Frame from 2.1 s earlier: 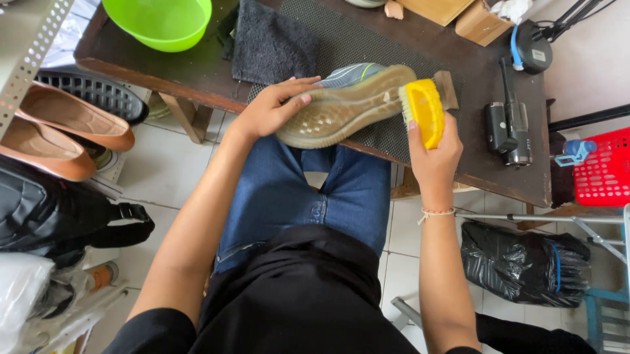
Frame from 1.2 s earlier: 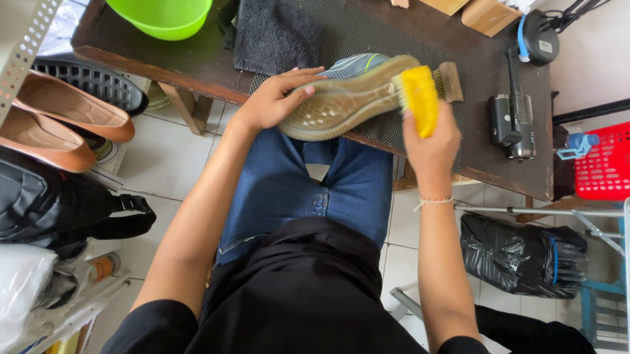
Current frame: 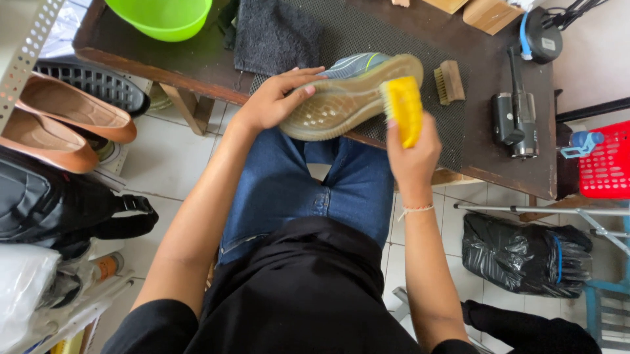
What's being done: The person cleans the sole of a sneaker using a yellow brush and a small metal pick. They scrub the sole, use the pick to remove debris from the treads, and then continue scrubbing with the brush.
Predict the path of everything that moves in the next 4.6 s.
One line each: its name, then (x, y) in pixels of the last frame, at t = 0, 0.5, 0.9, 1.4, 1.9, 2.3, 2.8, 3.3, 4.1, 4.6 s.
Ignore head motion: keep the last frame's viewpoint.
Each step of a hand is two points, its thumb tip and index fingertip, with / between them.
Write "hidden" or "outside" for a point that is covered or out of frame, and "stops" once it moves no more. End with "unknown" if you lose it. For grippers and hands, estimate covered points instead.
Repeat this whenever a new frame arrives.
yellow scrub brush: (403, 110) (391, 115) (362, 118) (404, 121) (393, 125) (418, 113) (411, 119) (410, 123) (421, 117) (410, 120)
right hand: (394, 121)/(410, 114) (382, 125)/(399, 118) (356, 128)/(373, 121) (396, 132)/(414, 122) (386, 138)/(403, 131) (408, 125)/(426, 115) (400, 130)/(421, 122) (396, 133)/(417, 124) (411, 129)/(431, 121) (399, 130)/(420, 122)

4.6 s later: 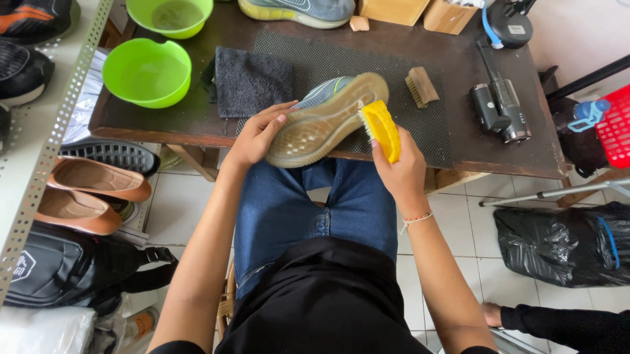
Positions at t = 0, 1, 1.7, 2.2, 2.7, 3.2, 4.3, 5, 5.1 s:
yellow scrub brush: (380, 130) (367, 135) (377, 130) (369, 136) (364, 144) (362, 141) (392, 118) (396, 122) (383, 130)
right hand: (372, 141)/(390, 130) (365, 149)/(379, 138) (371, 143)/(384, 133) (363, 148)/(375, 139) (360, 157)/(372, 147) (359, 155)/(373, 147) (388, 129)/(401, 119) (390, 132)/(404, 123) (376, 144)/(389, 136)

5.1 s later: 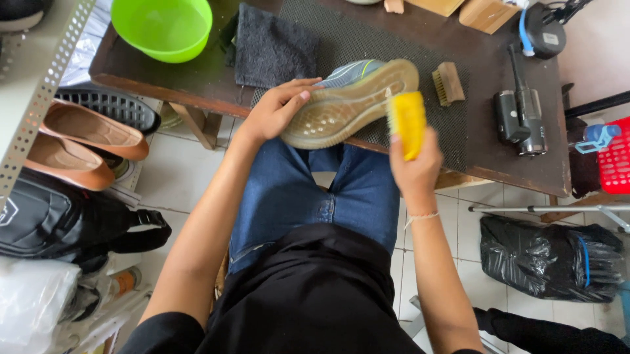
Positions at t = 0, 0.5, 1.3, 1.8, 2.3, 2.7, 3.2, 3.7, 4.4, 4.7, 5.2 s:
yellow scrub brush: (408, 124) (404, 125) (428, 116) (389, 131) (420, 112) (418, 114) (441, 121) (446, 124) (454, 126) stops
small thin metal pick: (409, 111) (409, 111) (409, 111) (409, 111) (409, 111) (409, 111) (409, 111) (409, 111) (409, 111) (417, 99) (432, 77)
right hand: (398, 137)/(414, 131) (398, 138)/(413, 133) (421, 125)/(436, 119) (382, 142)/(399, 135) (414, 123)/(431, 115) (412, 125)/(429, 116) (437, 132)/(455, 119) (440, 134)/(460, 123) (439, 96)/(439, 87) (407, 99)/(413, 99) (433, 86)/(432, 92)

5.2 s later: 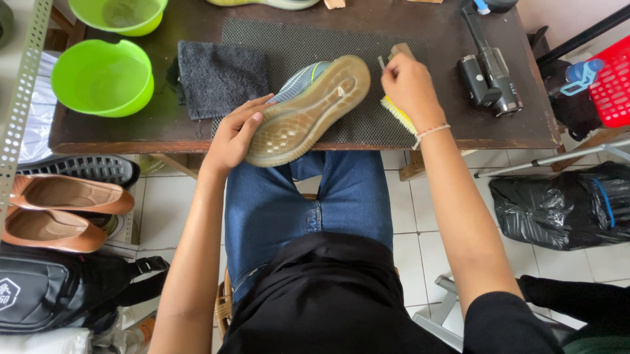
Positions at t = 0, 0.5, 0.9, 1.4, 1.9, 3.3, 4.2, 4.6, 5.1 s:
small thin metal pick: (382, 64) (369, 98) (353, 104) (346, 108) (344, 111) (350, 110) (350, 111) (342, 118) (349, 112)
right hand: (386, 72)/(387, 78) (373, 99)/(369, 96) (350, 102)/(346, 101) (340, 109)/(338, 105) (337, 111)/(335, 107) (345, 108)/(342, 104) (344, 108)/(344, 106) (336, 115)/(335, 111) (343, 108)/(342, 106)

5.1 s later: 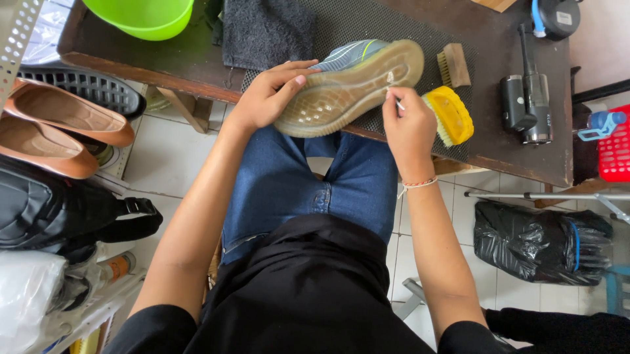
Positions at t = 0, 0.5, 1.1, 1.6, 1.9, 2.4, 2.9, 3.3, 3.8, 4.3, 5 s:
small thin metal pick: (398, 101) (395, 101) (398, 100) (387, 103) (470, 101) (488, 114) (478, 117) (477, 119) (470, 121) (465, 118) (474, 130)
left hand: (304, 78)/(321, 75) (304, 78)/(320, 72) (304, 78)/(320, 73) (304, 78)/(321, 72) (305, 77)/(324, 70) (383, 83)/(380, 35) (391, 85)/(385, 38) (389, 87)/(383, 43) (387, 87)/(381, 43) (384, 93)/(386, 42) (382, 86)/(379, 44)
right hand: (391, 95)/(390, 92) (387, 96)/(388, 93) (390, 94)/(390, 91) (381, 99)/(379, 97) (465, 93)/(464, 90) (496, 115)/(492, 104) (491, 119)/(486, 111) (491, 121)/(485, 114) (488, 121)/(484, 115) (492, 121)/(485, 114) (448, 122)/(470, 110)

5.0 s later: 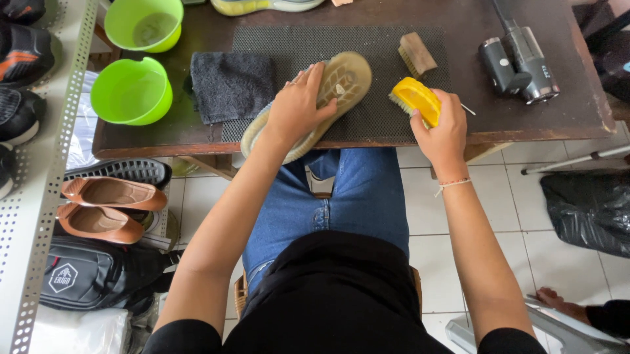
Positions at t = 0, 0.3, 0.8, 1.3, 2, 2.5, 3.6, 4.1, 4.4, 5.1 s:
yellow scrub brush: (416, 100) (415, 100) (416, 100) (416, 100) (400, 100) (374, 94) (378, 97) (356, 115) (381, 97) (399, 97)
left hand: (336, 99)/(322, 64) (339, 97)/(322, 65) (340, 97)/(323, 68) (341, 95)/(321, 68) (332, 104)/(324, 61) (328, 109)/(323, 62) stops
right hand: (415, 111)/(432, 93) (415, 111)/(432, 93) (414, 111)/(431, 93) (415, 110)/(432, 93) (396, 114)/(411, 94) (366, 109)/(378, 80) (368, 114)/(379, 81) (350, 130)/(353, 100) (372, 111)/(381, 80) (391, 109)/(404, 83)

